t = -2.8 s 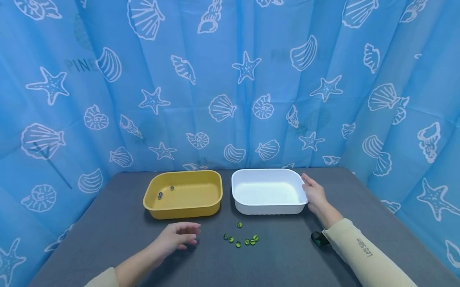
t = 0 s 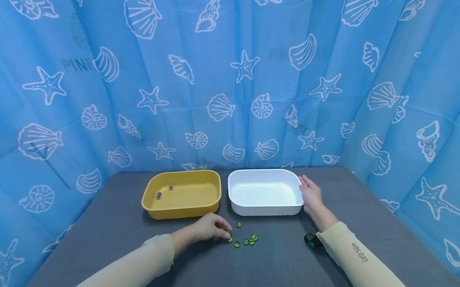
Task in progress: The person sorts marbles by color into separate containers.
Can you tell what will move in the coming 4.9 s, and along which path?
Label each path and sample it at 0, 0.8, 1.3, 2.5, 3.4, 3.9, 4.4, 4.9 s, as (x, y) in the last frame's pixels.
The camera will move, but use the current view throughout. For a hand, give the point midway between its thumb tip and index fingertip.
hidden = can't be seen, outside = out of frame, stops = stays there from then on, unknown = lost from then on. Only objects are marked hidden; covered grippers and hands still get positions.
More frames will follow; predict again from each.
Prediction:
dark green marble: hidden (243, 190) (252, 180) hidden (263, 204) hidden hidden hidden
left hand: (236, 234) (253, 191) (259, 181) unknown

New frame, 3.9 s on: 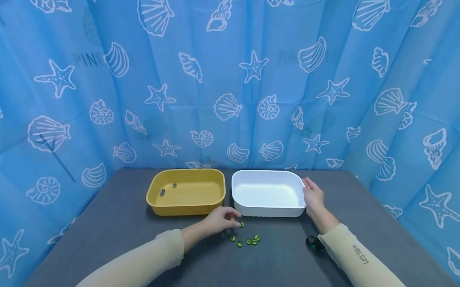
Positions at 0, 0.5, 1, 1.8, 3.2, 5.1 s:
green marble: (242, 224) (242, 224) (242, 224) (240, 222) (255, 190) hidden
left hand: (246, 221) (247, 226) (248, 226) (246, 225) (262, 193) unknown

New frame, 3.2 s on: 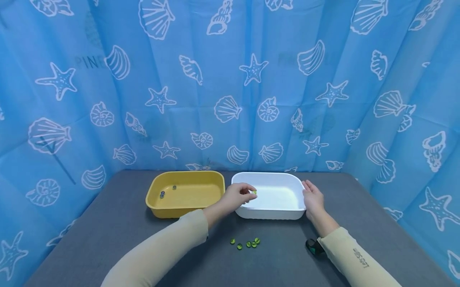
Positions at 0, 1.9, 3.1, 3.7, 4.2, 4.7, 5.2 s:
green marble: (254, 192) hidden (245, 206) (245, 206) hidden hidden hidden

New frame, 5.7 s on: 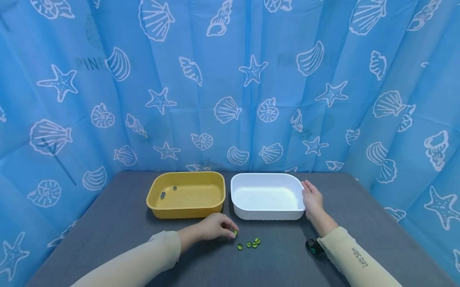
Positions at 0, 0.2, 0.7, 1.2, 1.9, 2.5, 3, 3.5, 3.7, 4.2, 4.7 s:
green marble: (235, 232) (235, 225) (241, 209) (247, 196) (254, 184) (257, 191) (256, 196) (256, 200) (258, 203) hidden hidden
left hand: (241, 235) (242, 226) (247, 211) (254, 197) (261, 184) (263, 193) (263, 198) (262, 195) (262, 188) (265, 187) (256, 200)

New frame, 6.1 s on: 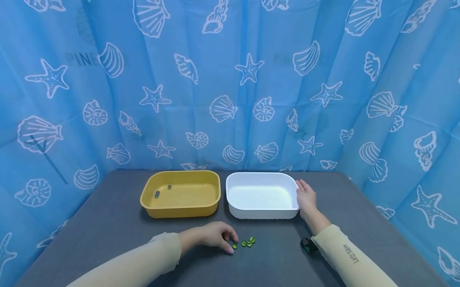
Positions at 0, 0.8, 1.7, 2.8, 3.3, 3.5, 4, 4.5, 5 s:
green marble: (234, 246) (235, 245) (235, 243) (242, 208) (244, 191) (246, 188) (254, 187) (255, 195) (252, 200)
left hand: (239, 247) (241, 248) (240, 246) (248, 211) (252, 193) (254, 189) (261, 188) (260, 197) (259, 201)

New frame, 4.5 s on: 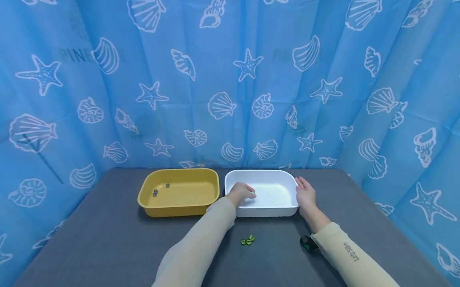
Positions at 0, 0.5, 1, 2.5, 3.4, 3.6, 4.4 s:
left hand: (259, 195) (258, 199) (260, 189) (245, 232) (250, 244) stops

